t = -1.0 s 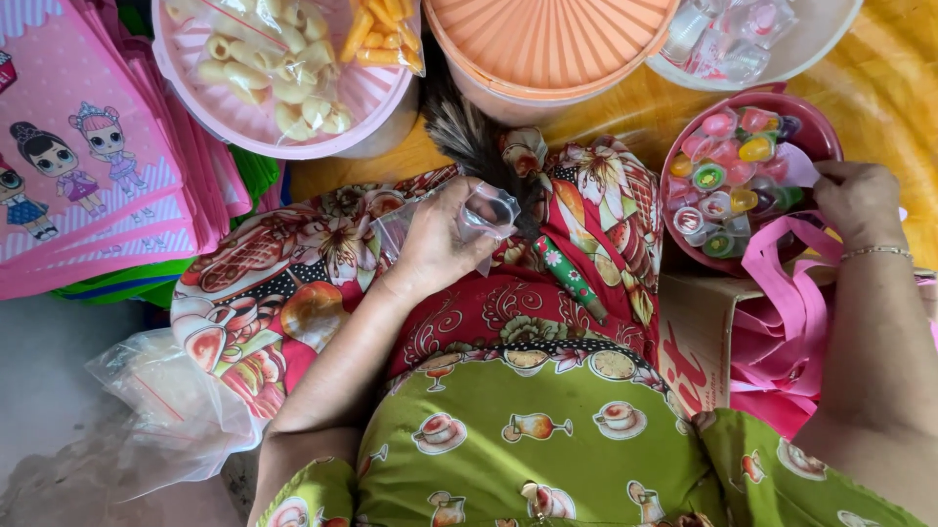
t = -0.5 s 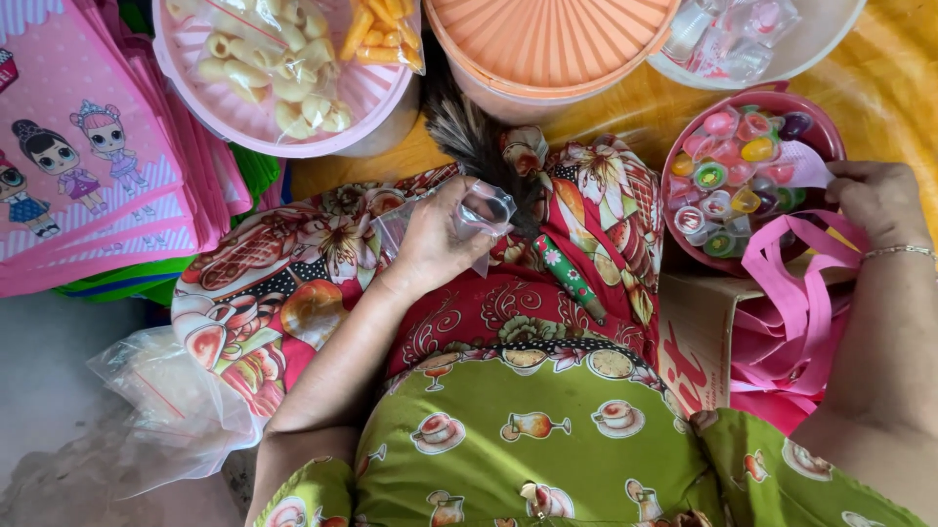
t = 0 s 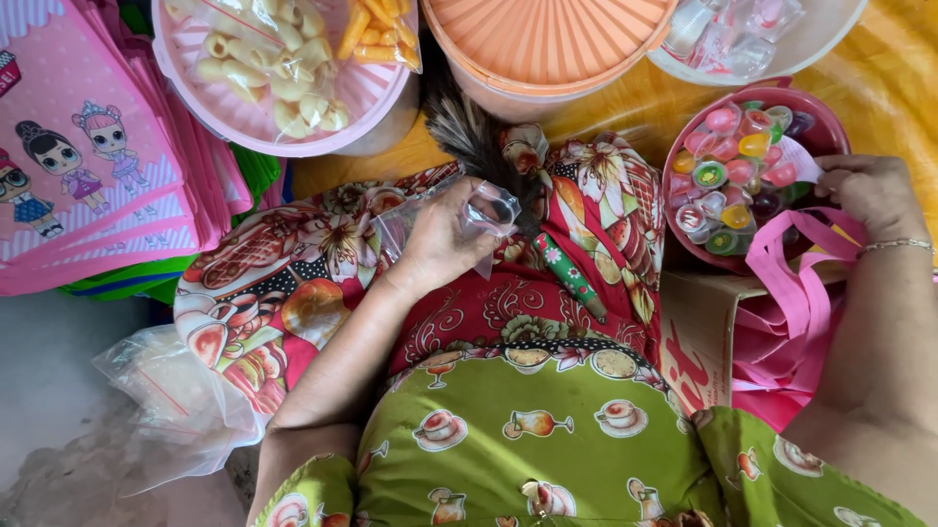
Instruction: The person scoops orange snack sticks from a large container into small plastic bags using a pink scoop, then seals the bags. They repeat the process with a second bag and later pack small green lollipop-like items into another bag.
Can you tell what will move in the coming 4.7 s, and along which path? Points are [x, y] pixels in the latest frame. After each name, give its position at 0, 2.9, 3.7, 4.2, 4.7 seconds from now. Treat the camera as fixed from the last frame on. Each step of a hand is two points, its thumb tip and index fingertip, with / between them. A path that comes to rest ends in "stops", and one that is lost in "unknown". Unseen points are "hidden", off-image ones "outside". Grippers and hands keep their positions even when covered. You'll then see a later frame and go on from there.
small clear zip bag: [475, 215] outside outside outside outside
lilac plastic scoop: [800, 162] hidden outside stops
left hand: [505, 231]/[497, 200] outside outside outside outside

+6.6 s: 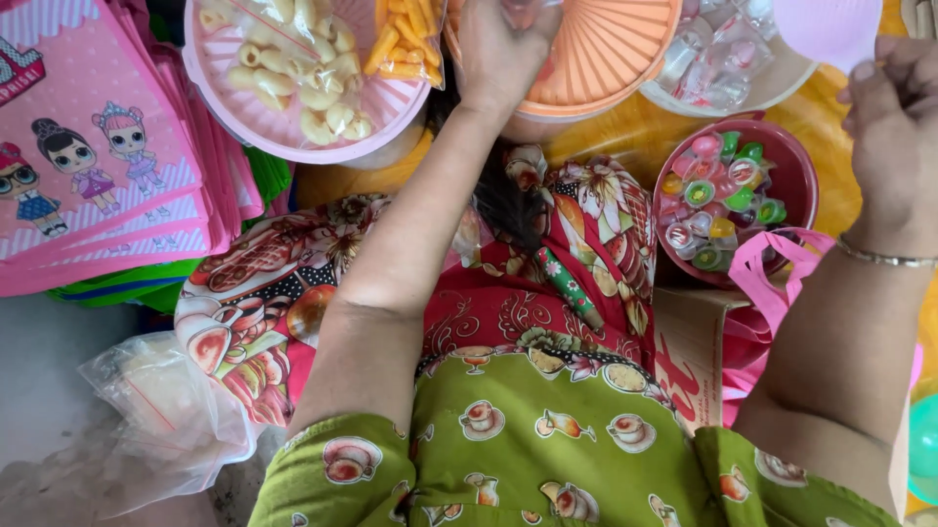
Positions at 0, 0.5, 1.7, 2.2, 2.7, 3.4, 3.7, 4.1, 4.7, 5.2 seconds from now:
small clear zip bag: [525, 15] [529, 30] [565, 29] [586, 1] [564, 6] [550, 8] [544, 21] [585, 94] [593, 75] [602, 73]
lilac plastic scoop: [832, 29] [755, 188] [782, 141] outside [755, 53] [692, 224] [665, 266] [713, 193] stops
green jelly cup: hidden hidden [769, 134] outside [583, 5] [524, 47] [518, 47] [560, 135] [557, 104] [568, 101]
pink-red jelly cup: hidden hidden hidden [572, 22] [552, 79] [570, 111] [579, 126] [591, 148] [584, 130] [595, 131]
left hand: [551, 7]/[525, 16] [560, 13]/[523, 39] [584, 38]/[552, 8] [600, 28]/outside [593, 42]/outside [569, 60]/outside [547, 60]/[536, 5] [586, 96]/[595, 69] [569, 118]/[567, 104] [578, 136]/[576, 86]
right hand: [870, 65]/[869, 55] [789, 212]/[786, 200] [816, 160]/[809, 147] outside [778, 99]/[765, 100] [676, 194]/[699, 168] [639, 176]/[657, 145] [574, 154]/[589, 96] [571, 139]/[575, 110] [577, 137]/[588, 118]

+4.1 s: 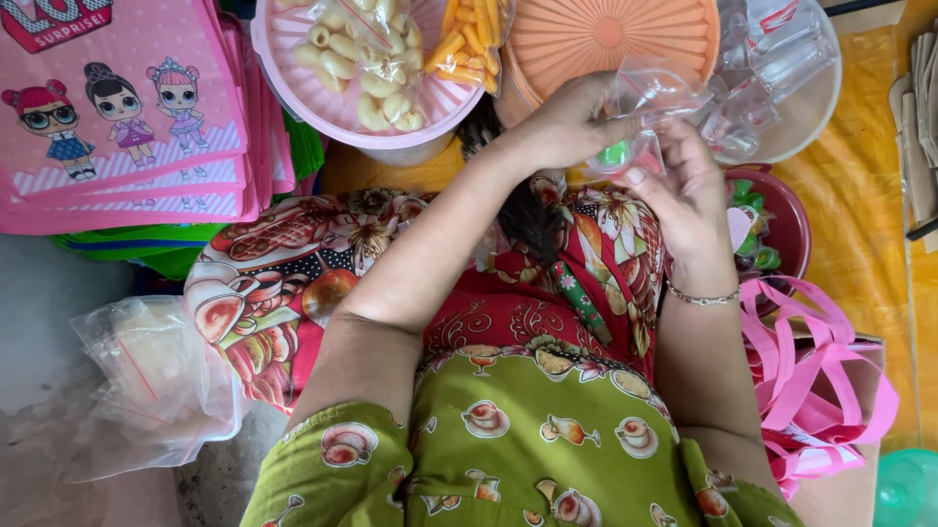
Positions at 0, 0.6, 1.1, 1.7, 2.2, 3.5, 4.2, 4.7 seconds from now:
small clear zip bag: [645, 117] [654, 101] [661, 100] [655, 107] [649, 122] [631, 124] [640, 79] [623, 85]
green jelly cup: [614, 151] [615, 123] [625, 122] [626, 123] [623, 131] [613, 144] [614, 96] [601, 95]
pink-red jelly cup: [642, 167] [637, 150] [646, 153] [626, 164] [616, 178] [603, 169] [626, 115] [621, 109]
left hand: [645, 119]/[655, 97] [624, 137]/[625, 123] [630, 155]/[633, 110] [627, 151]/[628, 120] [635, 156]/[626, 121] [624, 105]/[642, 95] [640, 55]/[639, 62] [626, 56]/[626, 61]
right hand: [628, 170]/[648, 119] [625, 156]/[631, 130] [628, 156]/[640, 141] [621, 167]/[636, 162] [646, 146]/[656, 131] [669, 98]/[675, 92] [660, 61]/[664, 56] [644, 60]/[651, 56]

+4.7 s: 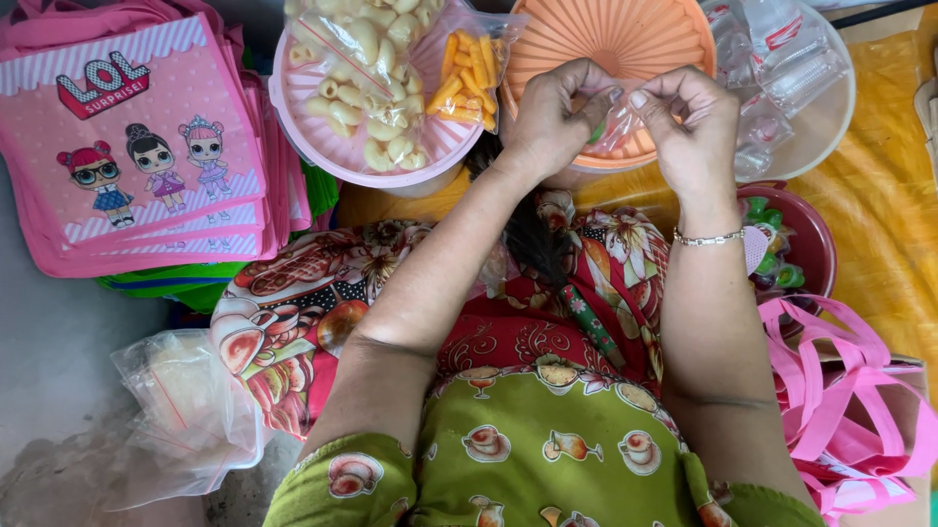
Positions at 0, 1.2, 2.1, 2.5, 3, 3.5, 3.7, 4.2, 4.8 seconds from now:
small clear zip bag: [616, 120] [612, 125] [613, 128] [611, 133] [610, 138] [610, 137] [610, 131] [616, 119] [561, 80]
green jelly cup: [595, 130] [593, 135] [589, 139] [588, 143] [589, 147] [589, 143] [584, 142] [591, 147] [550, 108]
pink-red jelly cup: [616, 142] [611, 144] hidden hidden hidden hidden [620, 154] [613, 171] [568, 129]
left hand: [616, 94]/[616, 97] [615, 103]/[612, 102] [611, 112]/[614, 110] [606, 123]/[597, 126] [598, 122]/[587, 132] [597, 118]/[593, 122] [594, 101]/[596, 117] [594, 89]/[591, 94] [521, 151]/[521, 134]
right hand: [636, 95]/[642, 91] [630, 104]/[631, 98] [629, 110]/[641, 109] [630, 123]/[638, 121] [636, 135]/[653, 137] [638, 133]/[658, 133] [645, 122]/[655, 129] [620, 141]/[630, 109] [577, 75]/[570, 82]

